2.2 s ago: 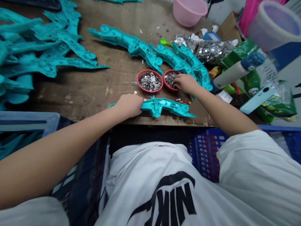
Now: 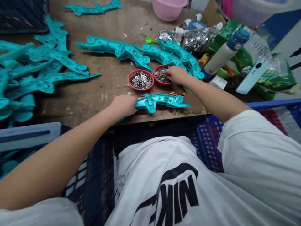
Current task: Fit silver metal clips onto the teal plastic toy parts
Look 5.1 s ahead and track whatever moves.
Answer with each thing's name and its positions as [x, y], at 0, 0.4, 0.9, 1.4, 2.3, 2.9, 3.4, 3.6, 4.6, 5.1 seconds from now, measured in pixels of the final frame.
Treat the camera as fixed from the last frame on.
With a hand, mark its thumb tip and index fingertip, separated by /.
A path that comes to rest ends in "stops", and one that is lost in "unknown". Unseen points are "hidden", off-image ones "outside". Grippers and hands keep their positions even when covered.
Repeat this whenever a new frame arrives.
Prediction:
small silver metal clip: hidden hidden hidden hidden [173, 84] [169, 95] [169, 95] [169, 93] [167, 96] hidden
left hand: [135, 110]/[133, 105] [134, 110]/[132, 105] [135, 110]/[133, 105] [135, 110]/[134, 104] [137, 109]/[133, 104] [136, 111]/[128, 106] [136, 111]/[126, 108] [136, 111]/[128, 106] [135, 111]/[128, 107] [139, 112]/[136, 106]

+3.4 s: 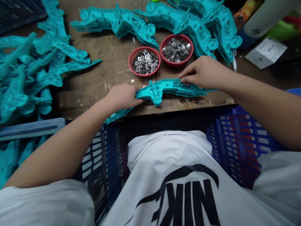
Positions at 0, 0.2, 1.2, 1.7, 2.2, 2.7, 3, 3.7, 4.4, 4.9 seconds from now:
teal plastic toy part: [156, 92] [156, 91] [155, 91] [158, 92] [161, 95] [160, 95] [160, 94] [160, 94] [157, 93] [156, 93]
small silver metal clip: hidden hidden hidden hidden hidden [138, 64] [136, 59] [143, 46] [180, 74] [175, 84]
left hand: [141, 101]/[132, 97] [141, 101]/[134, 96] [141, 101]/[134, 96] [144, 102]/[142, 95] [142, 102]/[140, 100] stops
right hand: [179, 81]/[175, 82] [180, 80]/[177, 81] [179, 82]/[175, 80] [178, 80]/[174, 79] [142, 70]/[141, 71] [137, 69]/[139, 66] [131, 62]/[138, 56] [138, 52]/[144, 51] [180, 72]/[180, 77] [172, 82]/[173, 90]

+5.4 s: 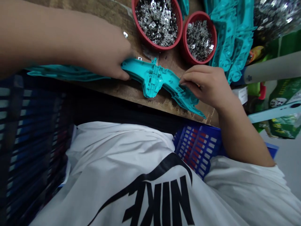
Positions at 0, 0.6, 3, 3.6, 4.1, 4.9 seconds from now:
teal plastic toy part: [152, 78] [151, 78] [159, 82] [145, 79] [146, 75] [148, 76]
small red and yellow screwdriver: hidden hidden [182, 91] [178, 86] [177, 83] [190, 78]
left hand: [137, 77]/[116, 64] [140, 81]/[114, 67] [158, 106]/[169, 60] [161, 98]/[173, 74] [158, 90]/[168, 74] [153, 90]/[166, 70]
right hand: [179, 82]/[174, 87] [181, 81]/[174, 86] [183, 93]/[186, 100] [186, 88]/[186, 92] [186, 85]/[183, 84] [194, 81]/[192, 78]

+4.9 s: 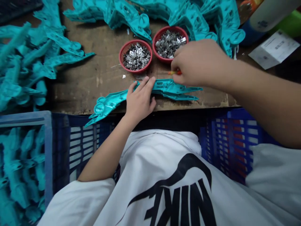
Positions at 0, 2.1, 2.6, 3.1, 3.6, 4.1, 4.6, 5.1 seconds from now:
left hand: [151, 97]/[155, 79] [153, 96]/[157, 81] [151, 95]/[157, 82] [150, 95]/[153, 78] [149, 84]/[151, 83] [154, 90]/[154, 90] [153, 92]/[158, 92] [152, 93]/[157, 95]

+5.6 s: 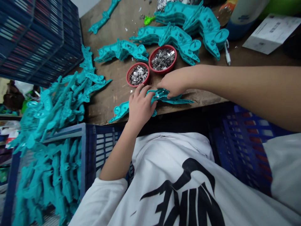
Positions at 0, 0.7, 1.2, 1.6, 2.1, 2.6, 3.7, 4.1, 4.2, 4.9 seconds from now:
teal plastic toy part: [150, 99] [133, 84] [94, 61] [97, 41] [143, 96] [144, 98] [143, 110] [143, 116] [143, 113] hidden
teal plastic toy part: hidden [145, 102] [145, 102] [145, 102] [145, 103] [147, 103] [143, 115] [143, 121] [143, 118] hidden
left hand: [154, 102]/[156, 96] [129, 136]/[130, 126] [111, 162]/[117, 158] [111, 162]/[117, 160] [134, 107]/[130, 94] [136, 107]/[134, 98] [140, 112]/[133, 105] unknown
right hand: [169, 96]/[166, 92] [156, 84]/[152, 76] [118, 66]/[119, 81] [130, 65]/[140, 72] [165, 95]/[162, 80] [154, 101]/[138, 100] [152, 113]/[140, 116] [155, 121]/[154, 122] [153, 117]/[143, 120] unknown

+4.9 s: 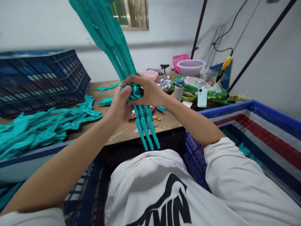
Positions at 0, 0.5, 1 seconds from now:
teal plastic toy part: [134, 87] [130, 85] [121, 89]
teal plastic toy part: [129, 89] [125, 86] [115, 91]
left hand: [133, 87]/[136, 86] [133, 88]/[128, 70] [125, 94]/[115, 72]
right hand: [131, 97]/[118, 85] [124, 100]/[117, 86] [121, 106]/[105, 93]

